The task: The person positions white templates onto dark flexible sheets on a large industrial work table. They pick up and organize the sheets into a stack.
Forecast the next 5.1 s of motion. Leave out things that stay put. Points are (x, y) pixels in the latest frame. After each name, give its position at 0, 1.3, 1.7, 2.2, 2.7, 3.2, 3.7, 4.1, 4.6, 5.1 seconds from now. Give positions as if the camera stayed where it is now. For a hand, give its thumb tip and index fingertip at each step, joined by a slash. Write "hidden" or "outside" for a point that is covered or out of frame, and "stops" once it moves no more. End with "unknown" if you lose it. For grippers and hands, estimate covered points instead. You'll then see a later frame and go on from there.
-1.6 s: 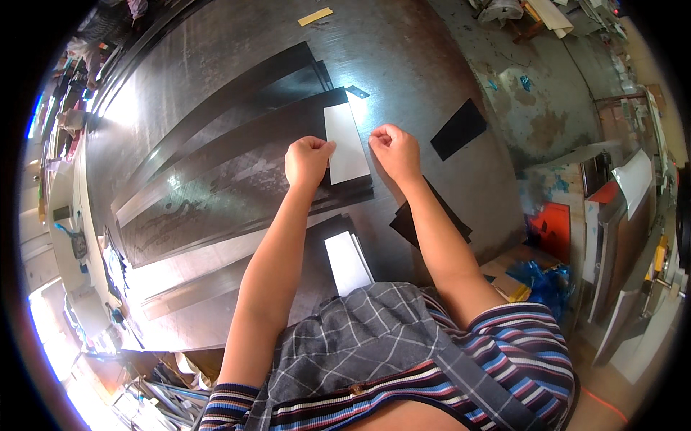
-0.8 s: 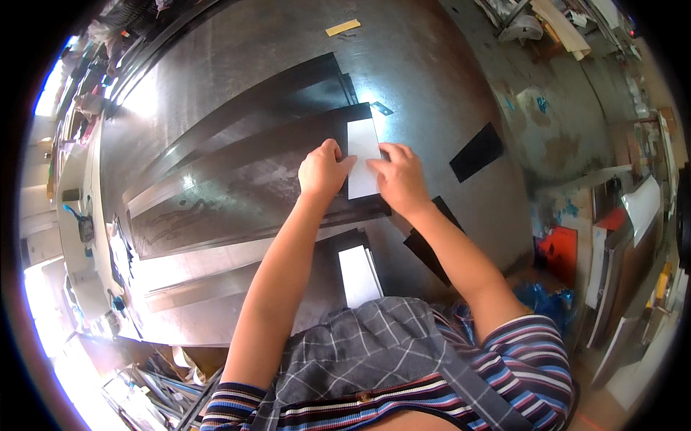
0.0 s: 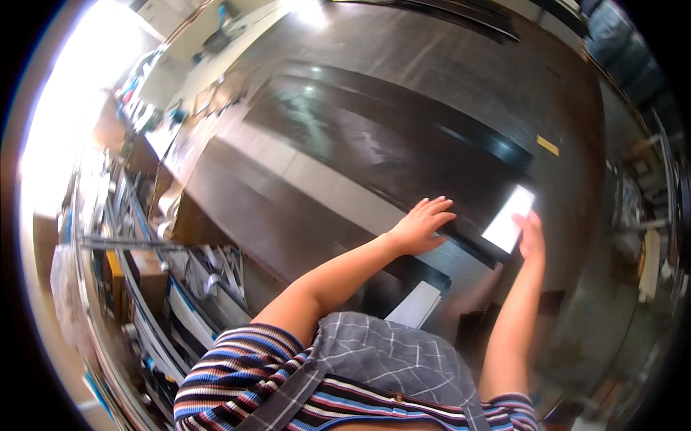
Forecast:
narrow white template: (509, 219) (477, 241) stops
white trapezoid template with black back: hidden (204, 101) (228, 93) (216, 96) (206, 81) (214, 168) (222, 175) (223, 175) stops
stack of long black sheets: (275, 221) (275, 221) (275, 221) (275, 221) (275, 221) (275, 221) (286, 221) (284, 219) (273, 213) (265, 209)
left hand: (441, 239)/(452, 215) (220, 136)/(224, 134) (236, 108)/(237, 111) (222, 114)/(221, 114) (222, 100)/(220, 100) (190, 191)/(190, 183) (202, 181)/(209, 164) (205, 180)/(212, 166) (202, 184)/(209, 170) (202, 183)/(208, 172)
right hand: (515, 210)/(514, 201) (419, 225)/(420, 226) (288, 222)/(291, 225) (252, 183)/(256, 186) (225, 174)/(231, 174) (233, 186)/(239, 187) (239, 195)/(246, 197) (240, 193)/(246, 194) stops

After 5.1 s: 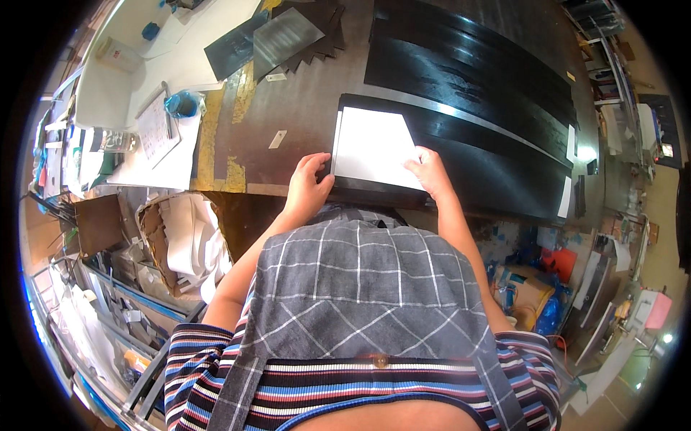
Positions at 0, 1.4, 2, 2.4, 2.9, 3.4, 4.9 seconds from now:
white trapezoid template with black back: (375, 148) (373, 147) (365, 150) (361, 144) (373, 161) stops
white trapezoid template with black back: (286, 40) (286, 40) (286, 40) (286, 40) (286, 40) (285, 45) (411, 80)
stack of long black sheets: (469, 167) (468, 165) (497, 176) (483, 173) (470, 167) stops
left hand: (329, 177)/(328, 156) (342, 169)/(354, 154) (323, 161)/(314, 133) (321, 161)/(300, 140) (303, 100)/(287, 87) (273, 43)/(261, 29) (367, 34)/(375, 50)
right hand: (402, 160)/(407, 162) (403, 169)/(411, 151) (530, 199)/(536, 200) (551, 197)/(557, 203) (552, 194)/(565, 197) (516, 189)/(520, 185) (434, 88)/(441, 94)

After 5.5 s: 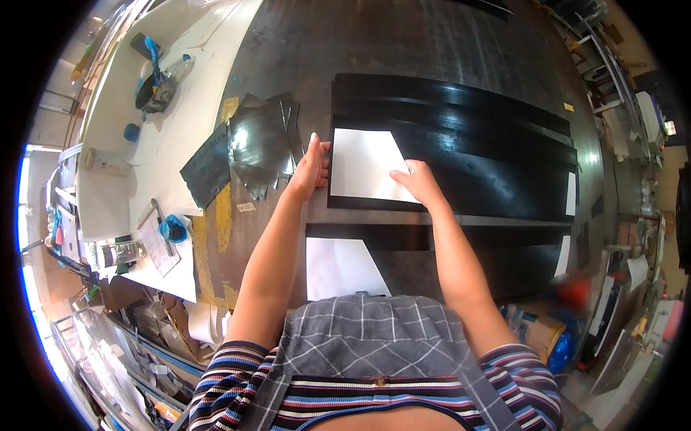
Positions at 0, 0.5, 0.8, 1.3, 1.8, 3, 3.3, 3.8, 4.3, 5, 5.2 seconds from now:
narrow white template: (571, 193) (571, 193) (571, 193) (571, 193) hidden (562, 239) (553, 238) (562, 237) (565, 239) (569, 242) (570, 243)
white trapezoid template with black back: (369, 166) (369, 166) (371, 167) (410, 169) (403, 165) (370, 246) (356, 243) (360, 224) (357, 225) (350, 225) (349, 225)
stack of long black sheets: (432, 265) (432, 265) (432, 265) (432, 265) (432, 265) (476, 248) (468, 239) (481, 227) (488, 250) (486, 233) (484, 221)
long black flexible sheet: (462, 175) (462, 175) (465, 177) (499, 181) (494, 179) (462, 240) (457, 231) (470, 221) (474, 219) (479, 217) (480, 216)
left hand: (315, 135)/(336, 146) (320, 137)/(336, 146) (344, 160)/(340, 149) (381, 165)/(376, 142) (349, 171)/(325, 131) (353, 243)/(333, 221) (320, 237)/(305, 232) (310, 219)/(310, 211) (300, 217)/(295, 205) (301, 216)/(298, 205) (298, 208)/(296, 197)
right hand: (392, 173)/(401, 177) (393, 172)/(400, 175) (393, 173)/(401, 176) (460, 206)/(455, 209) (555, 215)/(556, 201) (538, 244)/(546, 242) (555, 241)/(559, 243) (561, 239)/(560, 236) (575, 242)/(571, 235) (564, 242)/(566, 236) (562, 240)/(563, 233)

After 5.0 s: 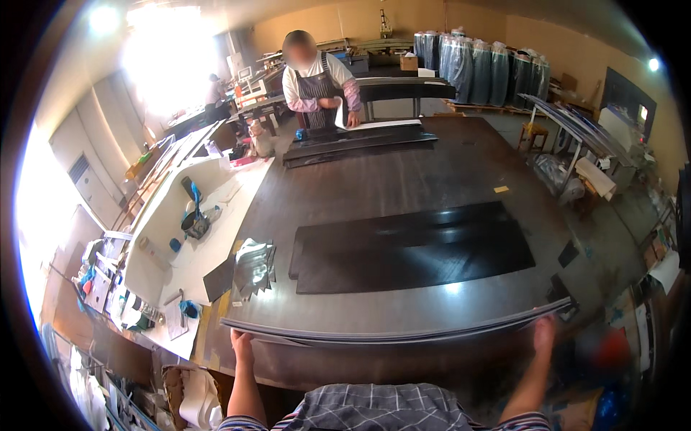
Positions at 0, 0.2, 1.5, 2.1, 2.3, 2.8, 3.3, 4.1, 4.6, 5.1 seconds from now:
white trapezoid template with black back: (268, 333) (266, 332) (287, 344) stops
white trapezoid template with black back: hidden hidden (244, 266) (244, 266) (244, 266) (244, 266) (249, 264) (258, 269) (287, 271) (354, 269)
stack of long black sheets: (399, 337) (399, 327) (376, 348) stops
long black flexible sheet: (399, 326) (399, 325) (376, 348) stops
long black flexible sheet: (416, 256) (416, 256) (416, 256) (416, 256) (416, 256) (416, 256) (416, 256) (416, 256) (416, 256) (408, 269)
left hand: (248, 331)/(246, 323) (247, 326)/(246, 318) (278, 237)/(300, 223) (275, 227)/(302, 214) (277, 222)/(297, 208) (284, 241)/(294, 238) (255, 278)/(250, 273) (251, 260)/(249, 250) (281, 267)/(285, 270) (301, 270)/(307, 278)
right hand: (540, 317)/(541, 309) (539, 316)/(539, 309) (397, 234)/(386, 224) (404, 228)/(396, 217) (416, 231)/(409, 222) (407, 227)/(424, 215) (394, 308)/(402, 299) (370, 312)/(376, 302) (327, 289)/(317, 268) (374, 284)/(379, 286)

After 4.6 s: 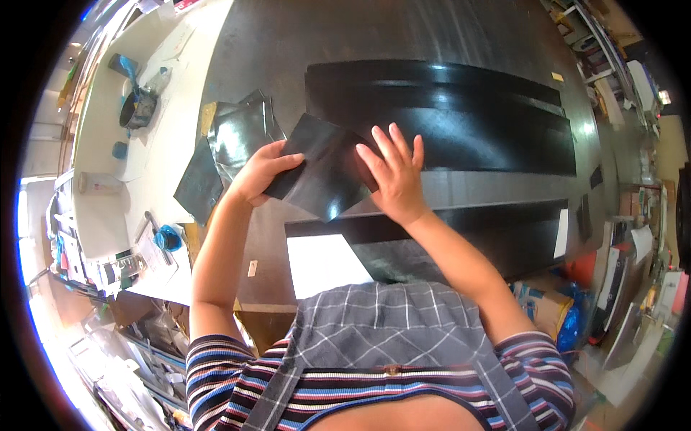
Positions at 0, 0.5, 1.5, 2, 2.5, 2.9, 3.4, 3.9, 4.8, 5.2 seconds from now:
white trapezoid template with black back: (324, 167) (396, 134) (362, 129) (370, 125) (345, 119) (323, 220) (330, 233) (323, 219) stops
long black flexible sheet: (448, 135) (457, 138) (452, 132) (462, 125) (468, 129) (427, 211) (437, 223) (440, 211) stops
left hand: (300, 150)/(300, 148) (317, 139)/(325, 147) (312, 112)/(328, 118) (332, 134)/(324, 113) (290, 136)/(260, 91) (293, 228)/(281, 214) (298, 231)/(287, 219) (272, 163)/(260, 148) (295, 155)/(287, 140) (300, 157)/(293, 145)
right hand: (373, 174)/(365, 148) (416, 153)/(419, 153) (392, 143)/(393, 145) (409, 144)/(419, 152) (531, 166)/(526, 147) (516, 234)/(517, 231) (507, 240)/(505, 253) (476, 197)/(474, 205) (523, 57)/(507, 67) (475, 77)/(482, 79)

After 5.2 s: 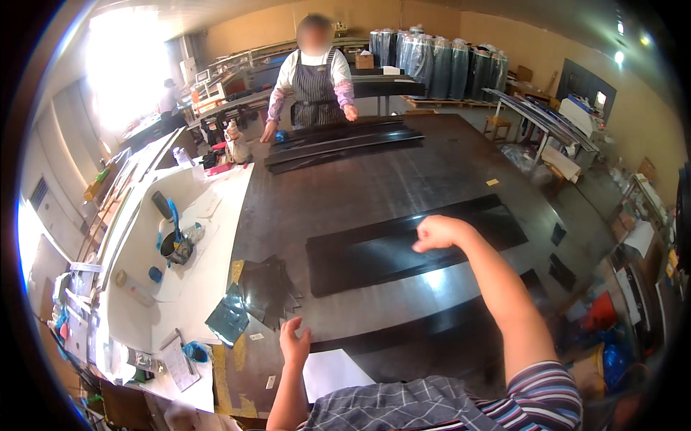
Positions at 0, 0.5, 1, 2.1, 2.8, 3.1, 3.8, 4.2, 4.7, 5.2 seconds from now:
white trapezoid template with black back: (262, 291) (262, 291) (259, 289) (270, 282) (378, 261) (381, 267) (375, 260) (341, 263) (339, 264) (336, 257)
left hand: (307, 330)/(300, 321) (302, 325)/(297, 314) (267, 301)/(264, 292) (252, 278)/(252, 271) (304, 255)/(314, 258) (298, 240)/(305, 244) (307, 233)/(314, 245) (298, 246)/(318, 259) (309, 253)/(317, 259) (319, 260)/(313, 247)
right hand: (422, 236)/(428, 235) (407, 193)/(407, 193) (458, 166)/(430, 167) (384, 324)/(384, 309) (405, 274)/(412, 279) (405, 276)/(408, 276) (402, 265)/(406, 267) (365, 263)/(372, 266) (363, 265)/(369, 268) (395, 265)/(398, 276)

